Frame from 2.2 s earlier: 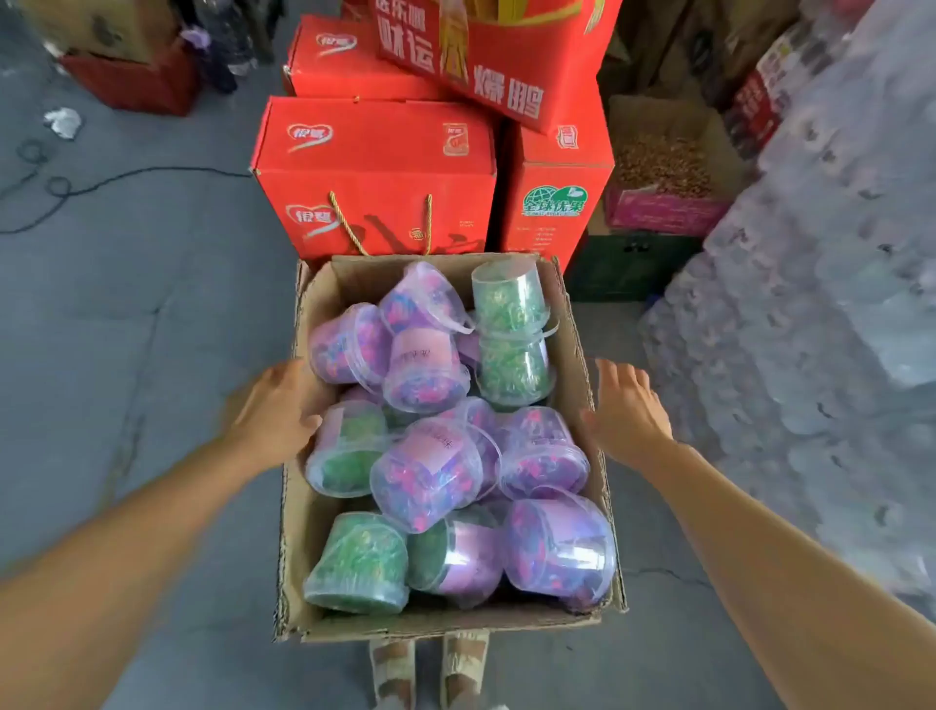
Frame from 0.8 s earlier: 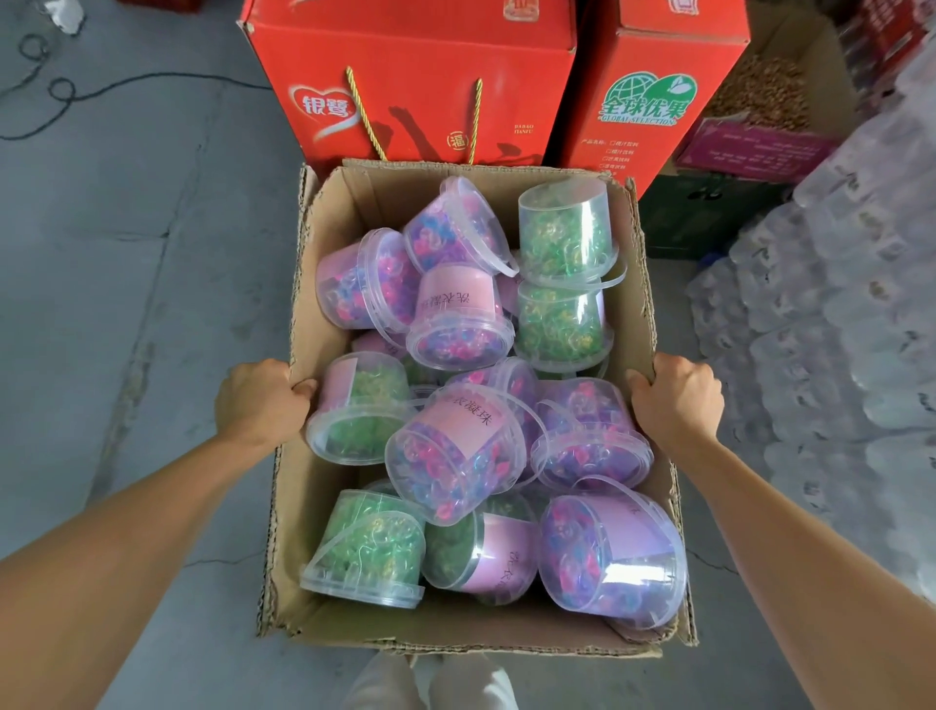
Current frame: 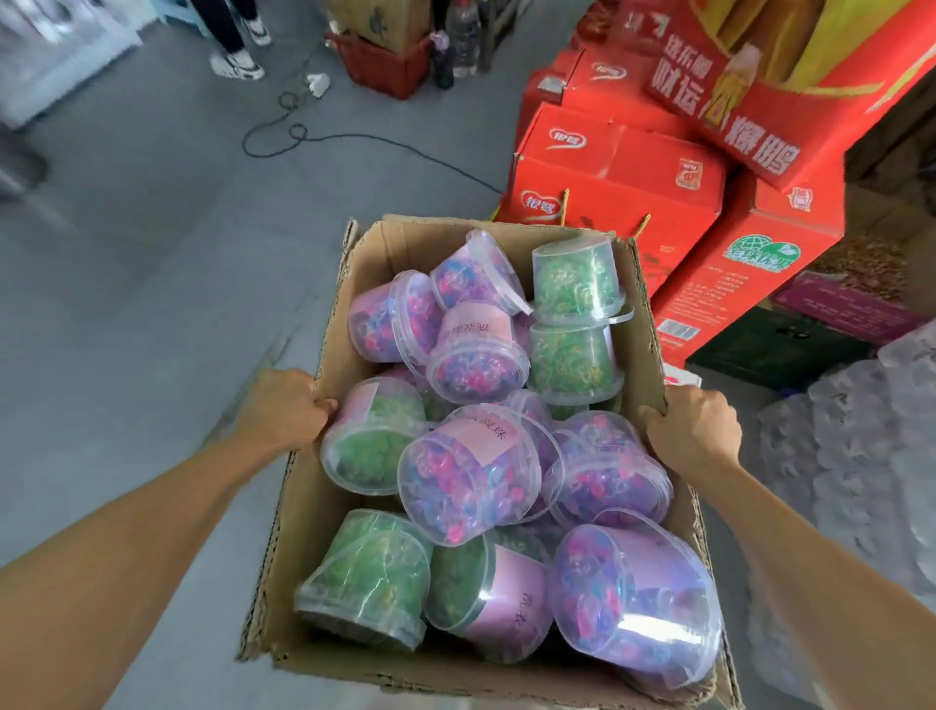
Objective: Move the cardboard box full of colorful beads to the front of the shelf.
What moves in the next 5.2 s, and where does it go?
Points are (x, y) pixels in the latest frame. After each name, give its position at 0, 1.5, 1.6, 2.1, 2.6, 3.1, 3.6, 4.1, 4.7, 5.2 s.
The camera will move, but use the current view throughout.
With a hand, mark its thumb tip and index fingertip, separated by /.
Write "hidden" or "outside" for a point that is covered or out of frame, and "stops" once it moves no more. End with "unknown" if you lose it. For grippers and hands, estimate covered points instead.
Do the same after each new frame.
open cardboard box of bead buckets: (487, 461) (261, 62) (272, 38) outside outside outside outside outside outside outside
left hand: (333, 397)/(303, 413) (151, 50)/(123, 40) (170, 25)/(144, 16) outside outside outside outside outside outside outside
right hand: (649, 404)/(670, 413) (387, 34)/(402, 41) (394, 14)/(409, 20) outside outside outside outside outside outside outside

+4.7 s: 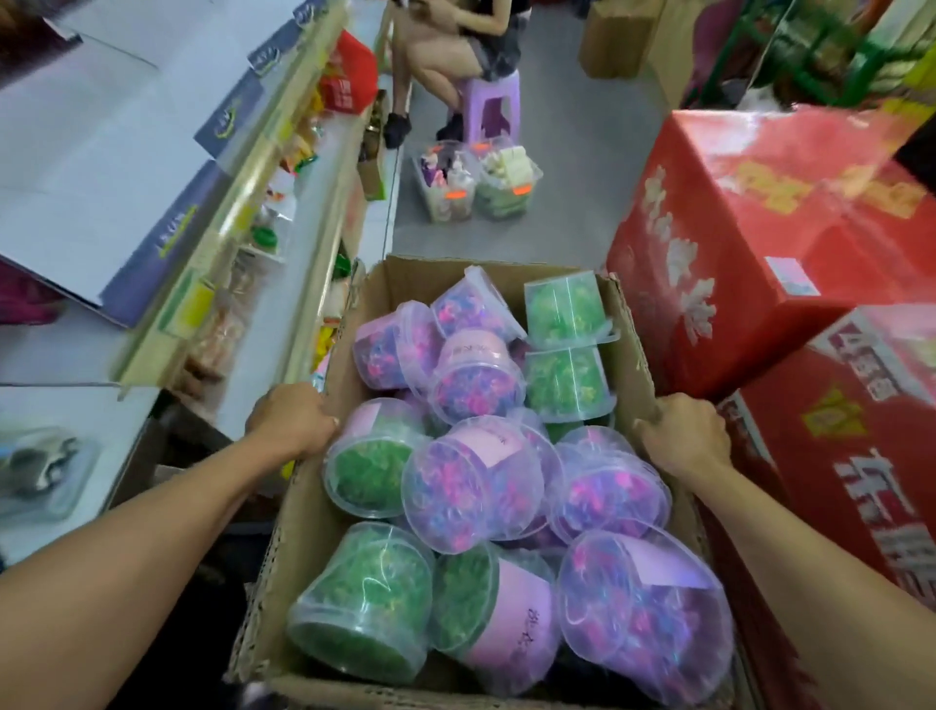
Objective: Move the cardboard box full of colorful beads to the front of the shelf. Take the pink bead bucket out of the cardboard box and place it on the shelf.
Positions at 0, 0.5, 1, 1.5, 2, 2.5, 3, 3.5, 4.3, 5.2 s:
open cardboard box of bead buckets: (490, 483) (466, 317) (456, 234) (447, 223) (437, 275) (435, 295) (435, 299) (434, 296) (431, 275) (431, 275)
pink bead bucket: (472, 483) (472, 483) (472, 483) (472, 483) (472, 483) (472, 483) (472, 483) (472, 483) (430, 301) (427, 291)
left hand: (333, 417)/(312, 418) (345, 291)/(330, 296) (362, 218)/(349, 227) (379, 223)/(367, 229) (385, 278)/(375, 284) (386, 292)/(380, 292) (388, 295)/(381, 299) (386, 297)/(380, 300) (423, 298)/(414, 298) (425, 285)/(420, 295)
right hand: (638, 418)/(648, 420) (570, 270)/(578, 274) (538, 200)/(548, 206) (511, 207)/(522, 212) (493, 265)/(500, 269) (483, 286)/(489, 289) (481, 292)/(487, 296) (482, 293)/(488, 296) (440, 300)/(447, 295) (456, 295)/(462, 288)

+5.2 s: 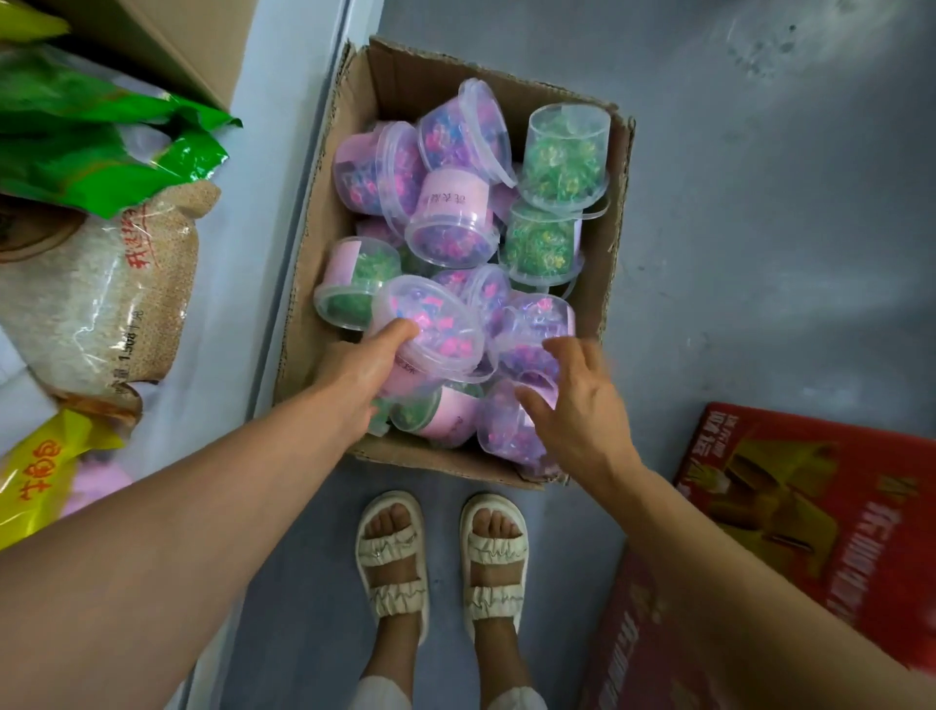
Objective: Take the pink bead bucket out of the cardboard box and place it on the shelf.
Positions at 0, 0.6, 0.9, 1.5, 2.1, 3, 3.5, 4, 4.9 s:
pink bead bucket: (424, 334) (399, 374) (337, 358) (335, 378) (286, 340) hidden hidden hidden hidden
pink bead bucket: (515, 422) (516, 421) (455, 372) (450, 368) (492, 332) hidden hidden hidden hidden
left hand: (418, 321)/(400, 334) (390, 367)/(374, 379) (330, 353)/(313, 373) (321, 378)/(305, 387) (247, 334)/(240, 348) unknown
right hand: (519, 384)/(543, 344) (490, 432)/(567, 401) (487, 420)/(482, 342) (445, 370)/(499, 336) (520, 327)/(554, 296) unknown

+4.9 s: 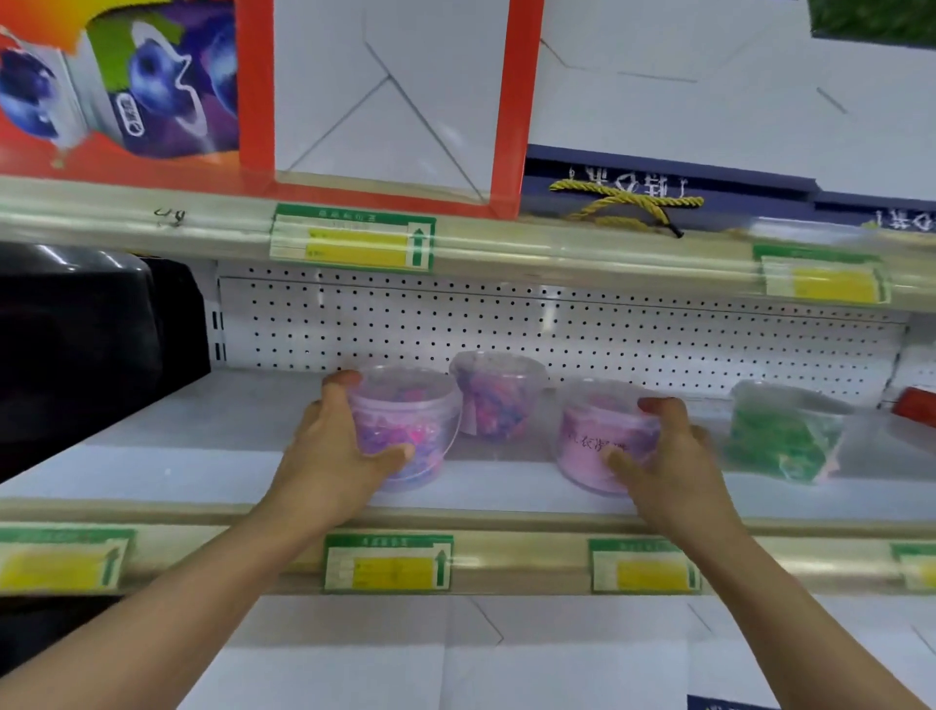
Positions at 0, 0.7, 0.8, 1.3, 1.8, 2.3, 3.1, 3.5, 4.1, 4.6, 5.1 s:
pink bead bucket: (404, 425) (406, 393) stops
pink bead bucket: (608, 436) (603, 412) stops
left hand: (412, 450)/(357, 371) (449, 459)/(455, 381) (501, 498)/(511, 428) outside outside outside outside outside outside outside outside
right hand: (604, 450)/(635, 402) (611, 464)/(633, 389) (628, 499)/(644, 431) outside outside outside outside outside outside outside outside

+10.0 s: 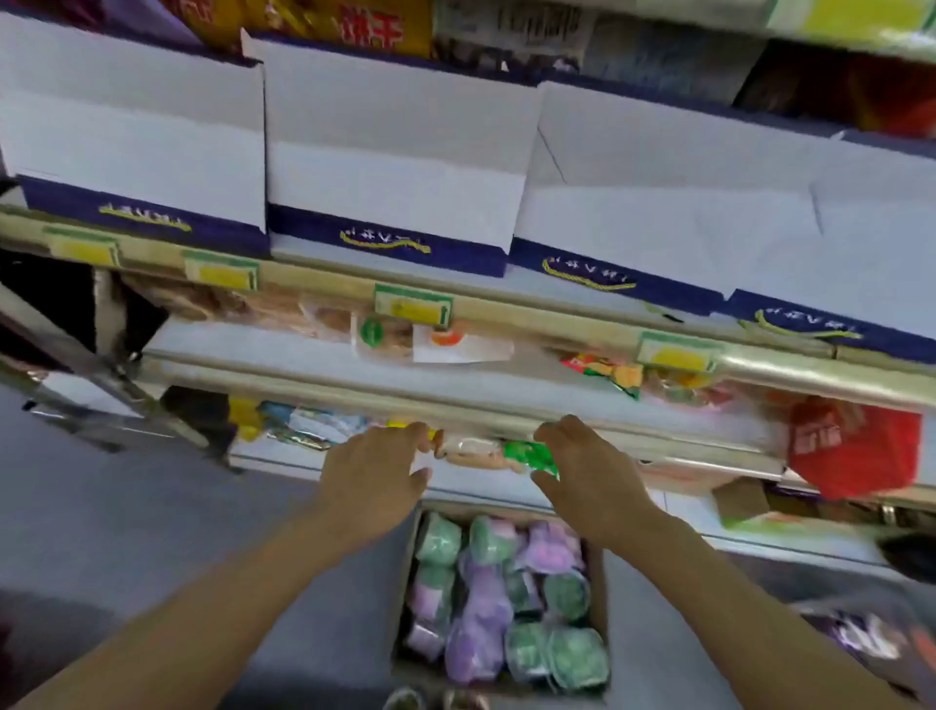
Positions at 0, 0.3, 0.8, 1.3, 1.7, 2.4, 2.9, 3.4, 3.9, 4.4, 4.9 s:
pink bead bucket: (550, 547) (550, 547) (550, 547) (550, 547) (538, 556) (533, 576) (556, 546) (593, 481) (784, 105) outside outside
pink bead bucket: (487, 600) (487, 600) (487, 600) (487, 600) (492, 597) (499, 591) (489, 571) (452, 483) (328, 288) outside outside
left hand: (431, 454)/(429, 434) (447, 545)/(447, 531) (485, 609)/(482, 584) (495, 601)/(490, 561) (488, 607)/(486, 562) (501, 589)/(488, 559) (484, 552)/(462, 547) (420, 450)/(415, 462) (175, 160)/(254, 243) outside outside
right hand: (531, 460)/(534, 429) (580, 560)/(579, 541) (578, 600)/(577, 583) (566, 567)/(571, 541) (555, 565)/(562, 547) (541, 585)/(552, 566) (572, 549)/(578, 543) (623, 457)/(617, 454) (750, 169)/(708, 213) outside outside

